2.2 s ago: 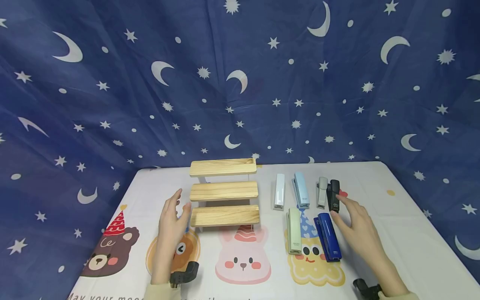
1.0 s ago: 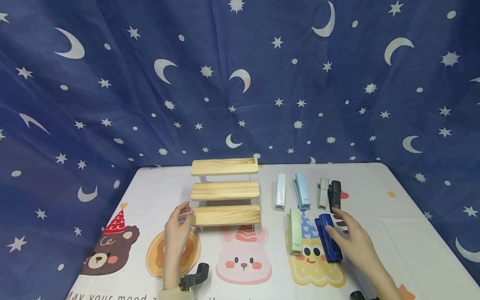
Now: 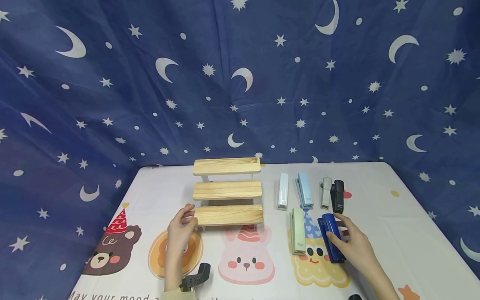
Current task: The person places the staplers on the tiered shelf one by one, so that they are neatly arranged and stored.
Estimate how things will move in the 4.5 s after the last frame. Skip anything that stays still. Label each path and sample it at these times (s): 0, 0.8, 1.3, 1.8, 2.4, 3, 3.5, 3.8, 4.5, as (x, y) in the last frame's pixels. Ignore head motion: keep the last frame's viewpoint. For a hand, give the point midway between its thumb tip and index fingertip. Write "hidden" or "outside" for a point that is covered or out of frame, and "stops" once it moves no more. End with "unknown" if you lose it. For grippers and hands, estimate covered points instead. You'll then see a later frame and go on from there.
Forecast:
dark blue stapler: (331, 238) (332, 237) (332, 237) (332, 236) (331, 226) (329, 213) (321, 201) (313, 195) (293, 183)
right hand: (330, 223) (330, 223) (330, 223) (331, 222) (329, 213) (328, 199) (320, 188) (312, 181) (291, 170)

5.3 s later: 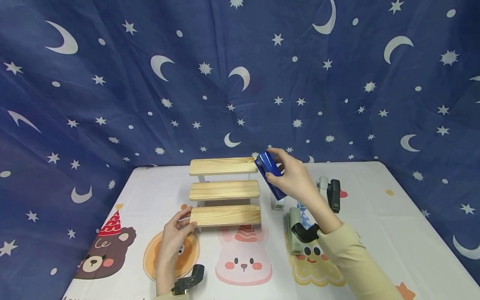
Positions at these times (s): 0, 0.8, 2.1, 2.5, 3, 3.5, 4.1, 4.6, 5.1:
dark blue stapler: (271, 175) (252, 164) (216, 157) (209, 158) (201, 161) stops
right hand: (266, 161) (245, 152) (209, 148) (199, 150) (190, 154) (190, 152) (189, 154) (194, 154) (204, 152)

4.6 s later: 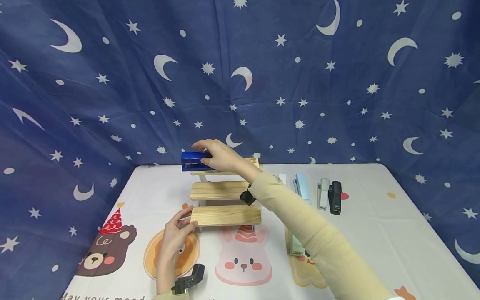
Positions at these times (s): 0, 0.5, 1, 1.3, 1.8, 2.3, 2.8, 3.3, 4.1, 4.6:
pale green stapler: (295, 242) (295, 242) (295, 242) (295, 242) (295, 242) (295, 242) (295, 242) (295, 242) (302, 234) (302, 234)
right hand: (196, 153) (206, 152) (222, 156) (233, 159) (258, 170) (285, 186) (302, 204) (303, 216) (298, 223) (296, 224)

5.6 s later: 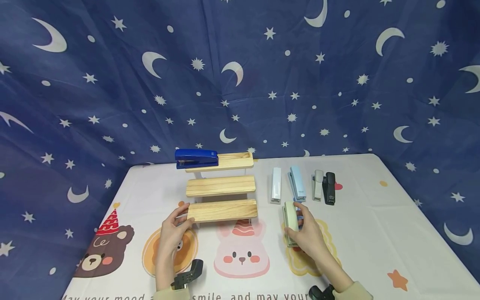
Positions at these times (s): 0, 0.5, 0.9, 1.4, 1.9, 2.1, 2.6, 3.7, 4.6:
pale green stapler: (291, 223) (291, 223) (290, 218) (287, 206) (281, 190) (277, 185) (269, 172) (252, 155) (242, 155)
right hand: (290, 216) (290, 215) (290, 209) (286, 198) (280, 184) (278, 178) (270, 167) (251, 150) (239, 151)

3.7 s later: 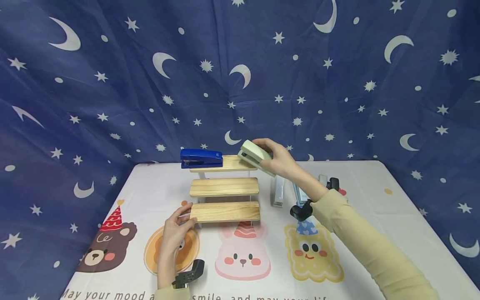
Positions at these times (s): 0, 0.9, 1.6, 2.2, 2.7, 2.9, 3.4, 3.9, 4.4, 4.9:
pale green stapler: (257, 157) (247, 157) stops
right hand: (256, 152) (244, 153) (242, 150) (240, 151) (238, 150) (238, 147) (251, 142) (275, 149) (301, 164) (317, 174)

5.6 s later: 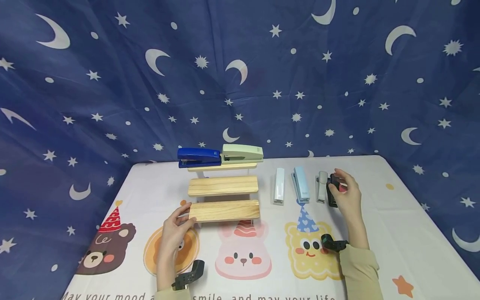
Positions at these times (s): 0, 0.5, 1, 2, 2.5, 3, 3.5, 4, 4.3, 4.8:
black stapler: (333, 190) (333, 189) (334, 189) (334, 188) (336, 189) (340, 188) (343, 185) (346, 180) (343, 176) (334, 173)
right hand: (333, 177) (337, 181) (338, 183) (336, 184) (338, 185) (343, 185) (347, 182) (350, 176) (348, 173) (338, 170)

